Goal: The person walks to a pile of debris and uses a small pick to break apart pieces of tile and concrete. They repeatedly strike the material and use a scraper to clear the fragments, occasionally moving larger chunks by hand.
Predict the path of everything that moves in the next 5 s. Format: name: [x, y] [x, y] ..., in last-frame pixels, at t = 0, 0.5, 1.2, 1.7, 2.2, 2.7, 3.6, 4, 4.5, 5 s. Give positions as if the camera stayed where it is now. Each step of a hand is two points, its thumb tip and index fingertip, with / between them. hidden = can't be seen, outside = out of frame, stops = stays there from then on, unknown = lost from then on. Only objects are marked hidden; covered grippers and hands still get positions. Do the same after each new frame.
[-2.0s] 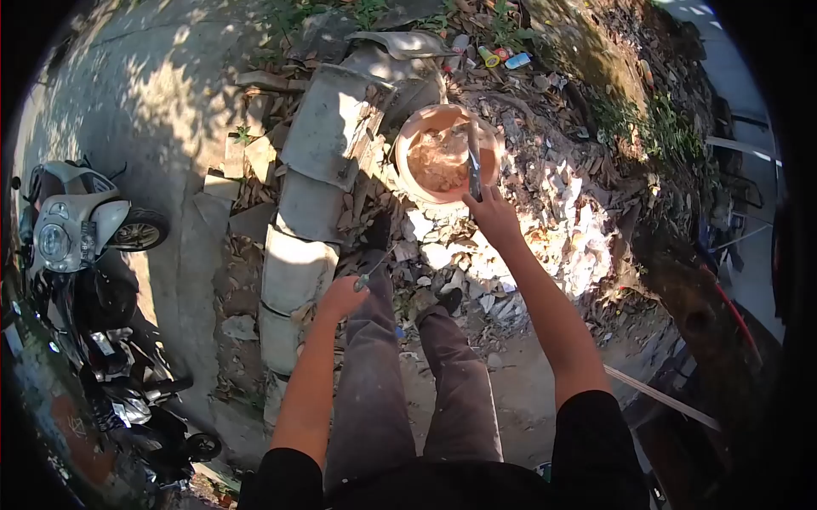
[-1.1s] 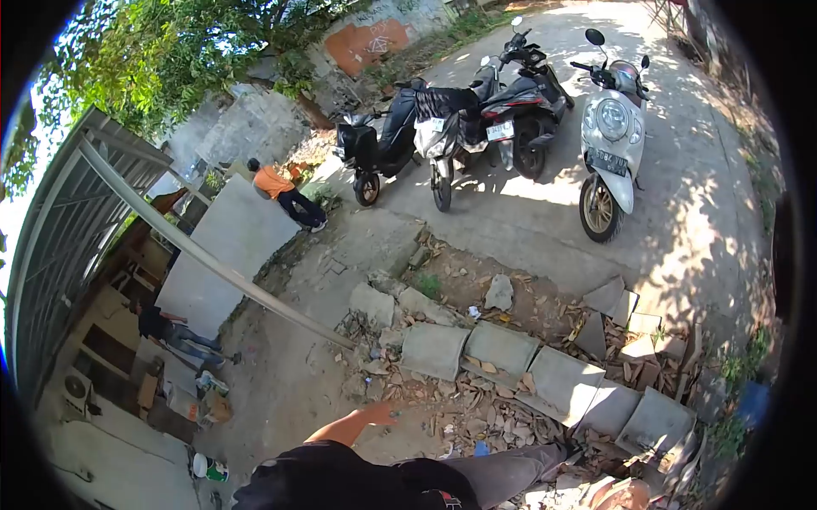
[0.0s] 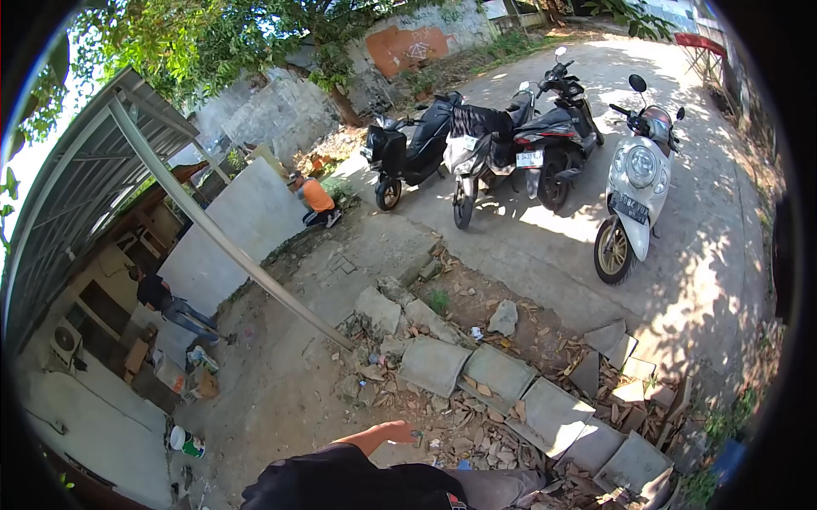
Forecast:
small hand pick: hidden hidden hidden hidden hidden [600, 354] [536, 226] [511, 180] [534, 201] [512, 178]
green-handled scraper: [419, 435] [359, 448] [573, 357] [468, 288] [444, 328] [364, 305] [338, 273] [308, 234] [449, 252] [445, 200]
left hand: [415, 439]/[412, 434] [353, 456]/[342, 456] [552, 356]/[555, 347] [464, 294]/[460, 294] [448, 330]/[444, 336] [367, 309]/[363, 313] [339, 277]/[339, 280] [311, 235]/[309, 238] [453, 251]/[453, 252] [454, 200]/[453, 202]
right hand: [585, 503]/[597, 499] [584, 508]/[595, 506] [586, 444]/[596, 444] [572, 362]/[581, 364] [619, 395]/[628, 399] [595, 375]/[602, 388] [527, 249]/[531, 253] [505, 197]/[512, 202] [548, 204]/[553, 204] [523, 184]/[528, 185]

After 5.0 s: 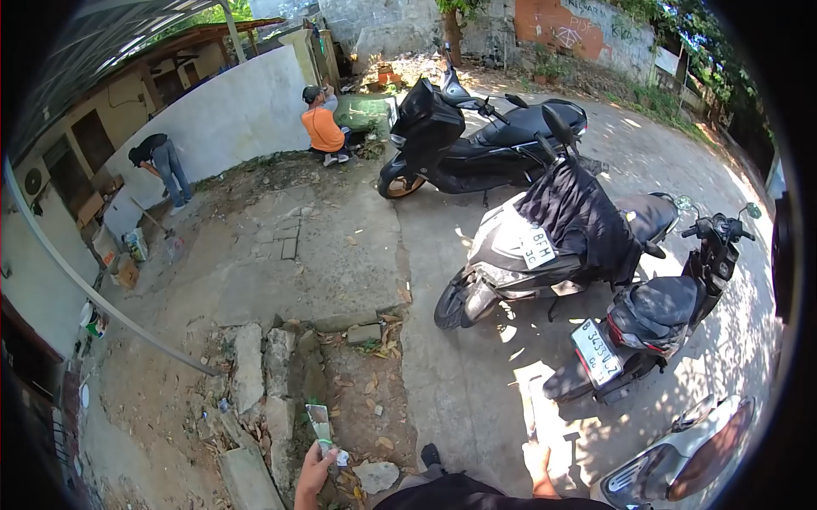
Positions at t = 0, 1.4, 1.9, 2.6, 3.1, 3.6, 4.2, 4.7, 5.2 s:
small hand pick: [527, 408] hidden [510, 395] [472, 442] [402, 448] [245, 498] [91, 418] hidden hidden
green-handled scraper: [322, 431] hidden hidden outside outside outside hidden hidden hidden

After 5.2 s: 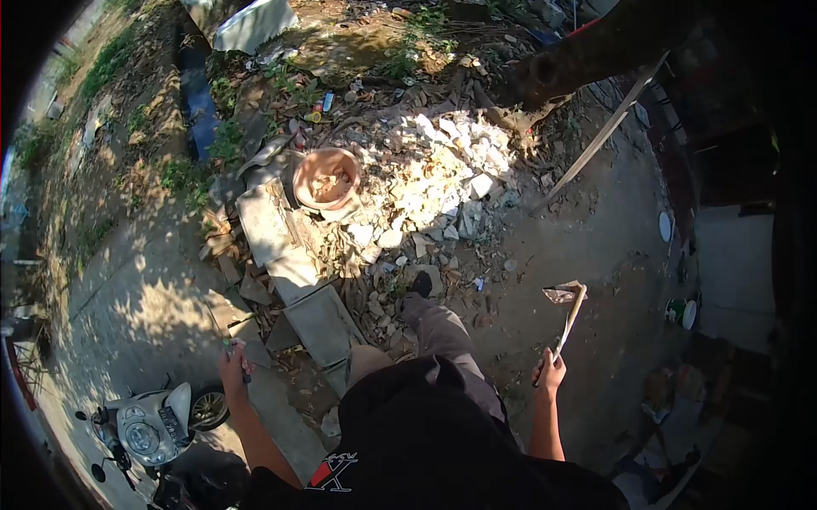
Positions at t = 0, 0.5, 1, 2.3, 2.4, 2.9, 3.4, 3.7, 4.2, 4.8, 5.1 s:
small hand pick: [568, 325] [503, 219] [486, 118] [450, 136] [455, 142] [447, 153] [448, 160] [448, 164] [450, 161] [461, 154] [466, 158]
green-handled scraper: [227, 340] [335, 277] [337, 225] [348, 257] [347, 257] [359, 240] [390, 211] [435, 229] [435, 212] [427, 211] [406, 216]
left hand: [242, 345]/[242, 344] [350, 285]/[348, 286] [350, 231]/[346, 235] [359, 258]/[357, 265] [361, 260]/[357, 265] [370, 243]/[367, 247] [395, 220]/[400, 219] [437, 232]/[438, 235] [445, 218]/[445, 220] [438, 214]/[439, 218] [418, 219]/[418, 222]
right hand: [548, 348]/[546, 359] [506, 243]/[509, 252] [479, 136]/[482, 143] [453, 144]/[459, 140] [455, 149]/[462, 148] [451, 160]/[456, 158] [447, 174]/[451, 165] [446, 178]/[448, 168] [453, 166]/[454, 164] [465, 163]/[468, 167] [471, 156]/[475, 156]

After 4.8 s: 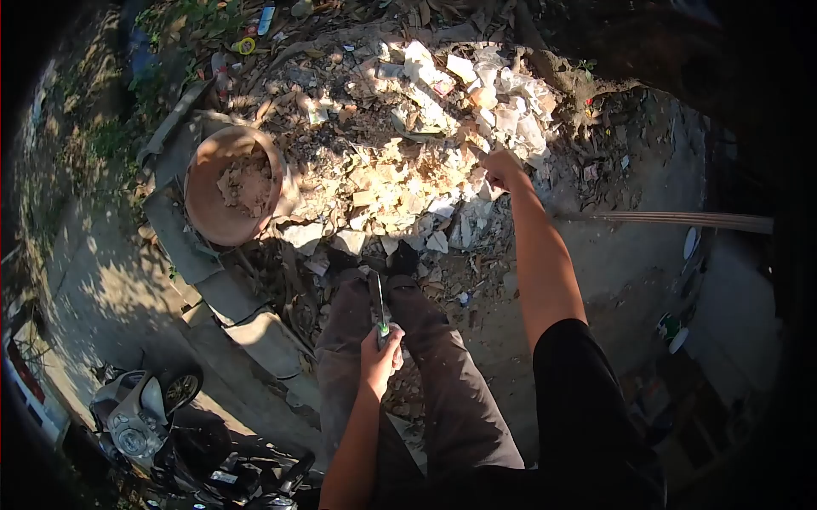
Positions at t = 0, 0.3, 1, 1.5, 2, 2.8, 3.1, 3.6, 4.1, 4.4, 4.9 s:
small hand pick: [477, 144] [486, 165] [462, 163] [290, 125] [179, 193] [267, 173] [435, 214] [536, 207] [497, 156] [483, 147] [432, 168]
green-handled scraper: [380, 316] [339, 330] [286, 339] [280, 339] [281, 340] [282, 342] [279, 353] [297, 387] [285, 372] [281, 371] [275, 369]
left hand: [398, 330]/[399, 334] [359, 342]/[360, 345] [305, 350]/[308, 352] [296, 355]/[297, 354] [295, 354]/[297, 355] [300, 356]/[304, 358] [294, 355]/[301, 356] [299, 380]/[309, 373] [310, 378]/[312, 363] [305, 377]/[311, 364] [299, 375]/[304, 363]
right hand: [481, 163]/[484, 172] [495, 163]/[504, 169] [474, 156]/[483, 160] [320, 114]/[324, 116] [204, 215]/[193, 184] [296, 231]/[298, 219] [439, 231]/[434, 240] [516, 226]/[524, 218] [483, 168]/[494, 161] [473, 166]/[478, 156] [425, 180]/[428, 177]

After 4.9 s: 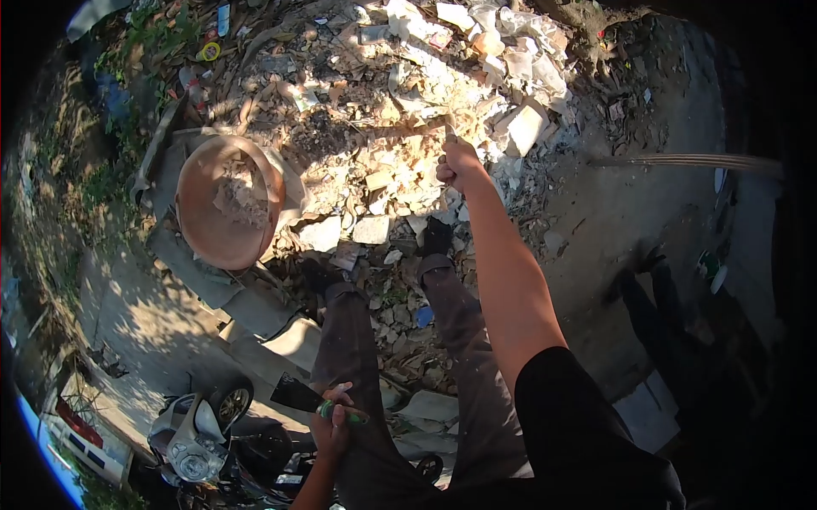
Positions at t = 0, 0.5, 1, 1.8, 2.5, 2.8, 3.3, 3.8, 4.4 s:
small hand pick: [449, 134] [414, 148] [406, 157] [364, 150] [212, 205] [237, 190] [338, 135] [338, 162] [405, 98]
green-handled scraper: [313, 403] [307, 405] [303, 407] [292, 404] [293, 402] [286, 405] [300, 404] [293, 403] [289, 402]
left hand: [340, 407]/[345, 388] [333, 408]/[341, 392] [326, 410]/[337, 401] [309, 411]/[318, 393] [308, 409]/[313, 394] [302, 410]/[309, 393] [315, 406]/[324, 391] [315, 406]/[325, 392] [309, 405]/[322, 390]
right hand: [444, 149]/[447, 146] [412, 141]/[410, 146] [408, 167]/[413, 169] [387, 148]/[397, 159] [263, 251]/[233, 222] [279, 246]/[260, 205] [355, 162]/[359, 143] [372, 163]/[353, 157] [431, 93]/[416, 92]

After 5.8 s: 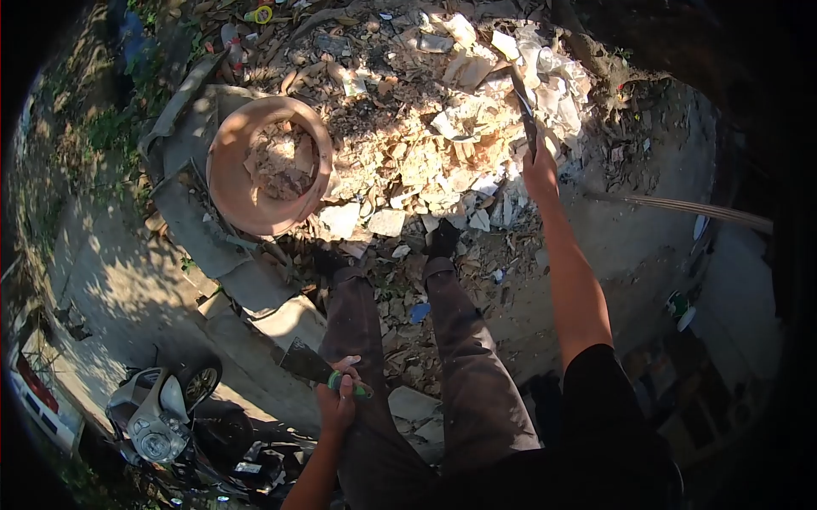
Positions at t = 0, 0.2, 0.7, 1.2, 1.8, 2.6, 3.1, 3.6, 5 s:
small hand pick: [522, 102] [546, 104] [535, 90] [457, 150] [458, 162] stops
green-handled scraper: [319, 371] [320, 372] [327, 372] [328, 368] [331, 367] [311, 375] [314, 387] [325, 375] [324, 379]
white debris chunk: hidden hidden [476, 69] [476, 69] [476, 69] [552, 60] hidden hidden hidden
tan tile fragment: hidden hidden hidden hidden hidden [471, 69] [469, 70] [557, 38] hidden
right hand: [526, 149]/[536, 131] [537, 132]/[547, 121] [527, 125]/[535, 115] [463, 177]/[464, 171] [479, 117]/[482, 103] [540, 70]/[553, 61] [462, 79]/[470, 69] [530, 132]/[531, 115] [490, 153]/[484, 146]

